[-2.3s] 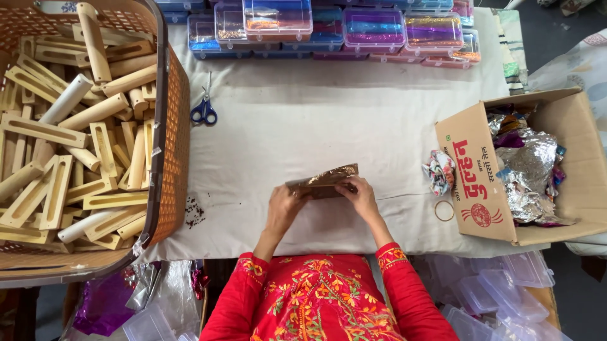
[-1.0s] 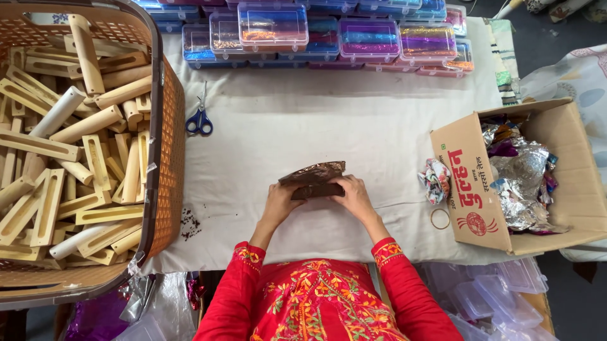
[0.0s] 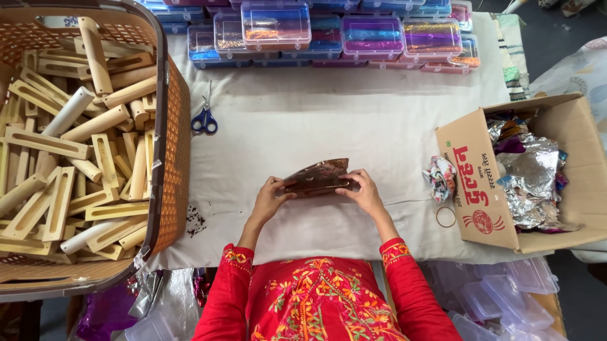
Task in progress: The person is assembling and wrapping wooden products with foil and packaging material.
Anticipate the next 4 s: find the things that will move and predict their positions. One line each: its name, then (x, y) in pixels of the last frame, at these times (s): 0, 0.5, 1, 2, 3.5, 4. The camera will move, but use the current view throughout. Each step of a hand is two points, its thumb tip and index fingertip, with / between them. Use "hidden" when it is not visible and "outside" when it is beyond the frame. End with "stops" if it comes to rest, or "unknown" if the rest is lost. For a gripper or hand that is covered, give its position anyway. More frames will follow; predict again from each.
left hand: (296, 196)/(293, 182) (292, 191)/(286, 183) (297, 199)/(290, 181) (305, 189)/(297, 171) (298, 198)/(302, 188) (297, 191)/(303, 187)

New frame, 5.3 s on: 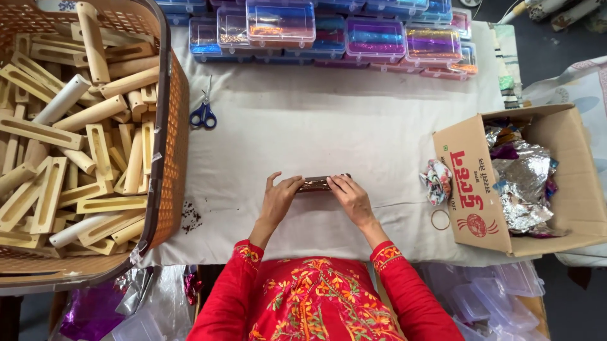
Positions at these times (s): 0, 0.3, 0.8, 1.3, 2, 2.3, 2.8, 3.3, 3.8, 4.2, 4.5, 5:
brown foil sheet roll: (317, 183) (317, 183) (317, 181) (316, 183) (300, 165) (280, 154) (274, 151) (272, 147) (275, 149) (278, 156) (305, 179) (305, 180)
left hand: (296, 188)/(302, 180) (303, 192)/(301, 180) (292, 189)/(302, 175) (300, 186)/(303, 179) (287, 185)/(282, 169) (276, 173)/(266, 166) (264, 166)/(259, 163) (268, 163)/(253, 153) (278, 171)/(256, 148) (280, 175)/(256, 160) (299, 198)/(284, 179) (298, 196)/(287, 182)
right hand: (334, 191)/(329, 179) (337, 189)/(329, 177) (329, 187)/(329, 174) (332, 184)/(330, 177) (344, 185)/(354, 170) (342, 189)/(349, 175) (342, 189)/(350, 175) (341, 187)/(349, 173) (341, 187)/(349, 174) (340, 186)/(347, 173) (336, 170)/(336, 165) (324, 161)/(327, 161)

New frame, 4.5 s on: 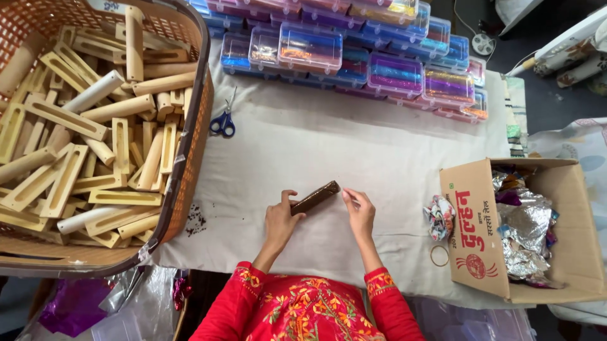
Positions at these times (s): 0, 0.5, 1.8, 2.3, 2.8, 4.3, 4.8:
brown foil sheet roll: (314, 198) (314, 198) (269, 151) (296, 163) (305, 177) (303, 175) (300, 173)
left hand: (305, 215)/(293, 195) (305, 213)/(296, 198) (259, 162)/(236, 158) (286, 175)/(266, 169) (291, 186)/(272, 178) (286, 202)/(289, 173) (288, 193)/(284, 169)
right hand: (345, 193)/(345, 188) (334, 183)/(337, 182) (359, 175)/(357, 175) (309, 165)/(305, 159) (328, 158)/(314, 155) (315, 162)/(317, 161) (313, 163)/(309, 161)

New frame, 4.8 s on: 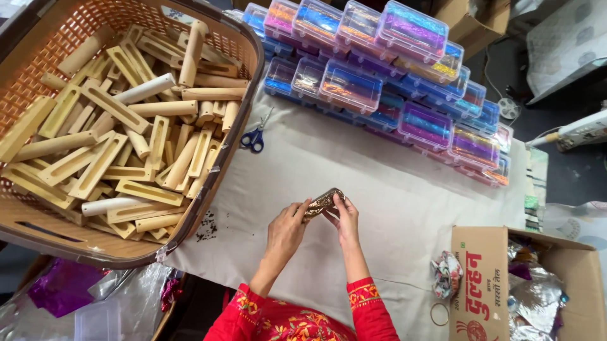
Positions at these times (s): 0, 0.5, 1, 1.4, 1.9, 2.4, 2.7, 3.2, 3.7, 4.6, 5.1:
brown foil sheet roll: (322, 204) (284, 179) (286, 177) (279, 168) (278, 175) stops
multicoloured cloth rag: (446, 274) (446, 274) (446, 274) (446, 274) (410, 257) (373, 239) (350, 228) (357, 224) (353, 226) stops
left hand: (308, 223)/(310, 199) (272, 185)/(270, 180) (281, 190)/(269, 178) (269, 178)/(263, 172) (252, 239)/(264, 223) (131, 231)/(113, 203) (198, 228)/(196, 166) (165, 184)/(180, 133) (228, 178)/(223, 142) (172, 178)/(156, 149) (149, 183)/(144, 162)
right hand: (336, 196)/(331, 193) (333, 210)/(327, 205) (336, 206)/(329, 201) (335, 208)/(330, 202) (410, 243)/(415, 237) unknown

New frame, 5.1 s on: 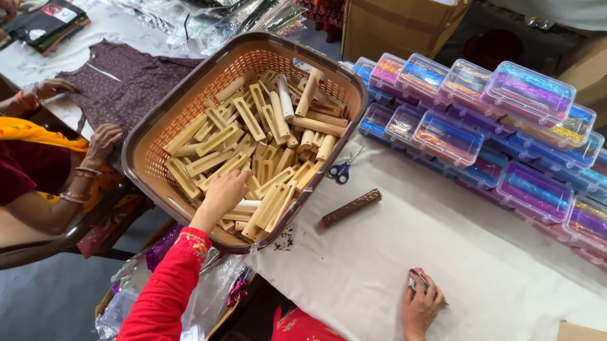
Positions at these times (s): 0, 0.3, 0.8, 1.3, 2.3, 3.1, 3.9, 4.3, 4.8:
multicoloured cloth rag: (417, 281) (419, 280) (417, 275) (418, 277) outside outside (449, 303) (471, 305) (464, 288)
yellow wooden block with end holes: hidden hidden hidden hidden (446, 277) (422, 271) (419, 303) (421, 299) (422, 288)
yellow wooden block with end holes: hidden hidden hidden hidden (441, 265) (425, 232) stops
left hand: (248, 188)/(249, 172) (266, 167)/(266, 160) (274, 163)/(273, 143) (271, 184)/(272, 175) (416, 276)/(425, 266) (392, 252)/(400, 239) (397, 288)/(400, 288) (394, 282)/(399, 287) (394, 281)/(398, 284)
right hand: (412, 286)/(414, 275) (413, 286)/(414, 276) (411, 285)/(411, 277) (409, 287)/(412, 275) outside outside/(462, 338) (429, 313)/(435, 302) (454, 321)/(460, 309) (436, 304)/(437, 285)

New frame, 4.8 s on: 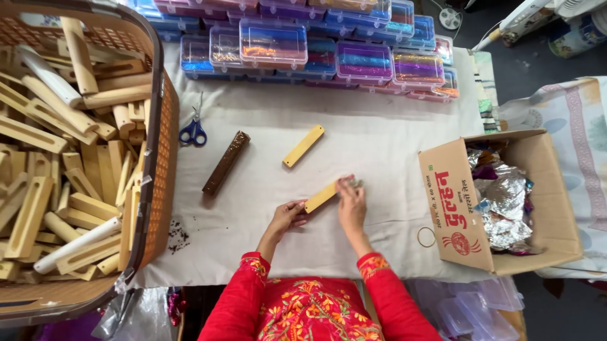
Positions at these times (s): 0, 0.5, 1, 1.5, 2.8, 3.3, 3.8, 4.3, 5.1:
multicoloured cloth rag: (349, 184) (345, 186) (354, 184) (342, 186) (337, 193) (352, 187) (342, 193) (328, 201) (348, 188)
right hand: (341, 199)/(334, 185) (338, 196)/(333, 185) (346, 192)/(342, 180) (338, 193)/(333, 183) (334, 207)/(328, 193) (345, 195)/(341, 182) (338, 199)/(332, 186) (326, 216)/(317, 202) (341, 199)/(336, 185)

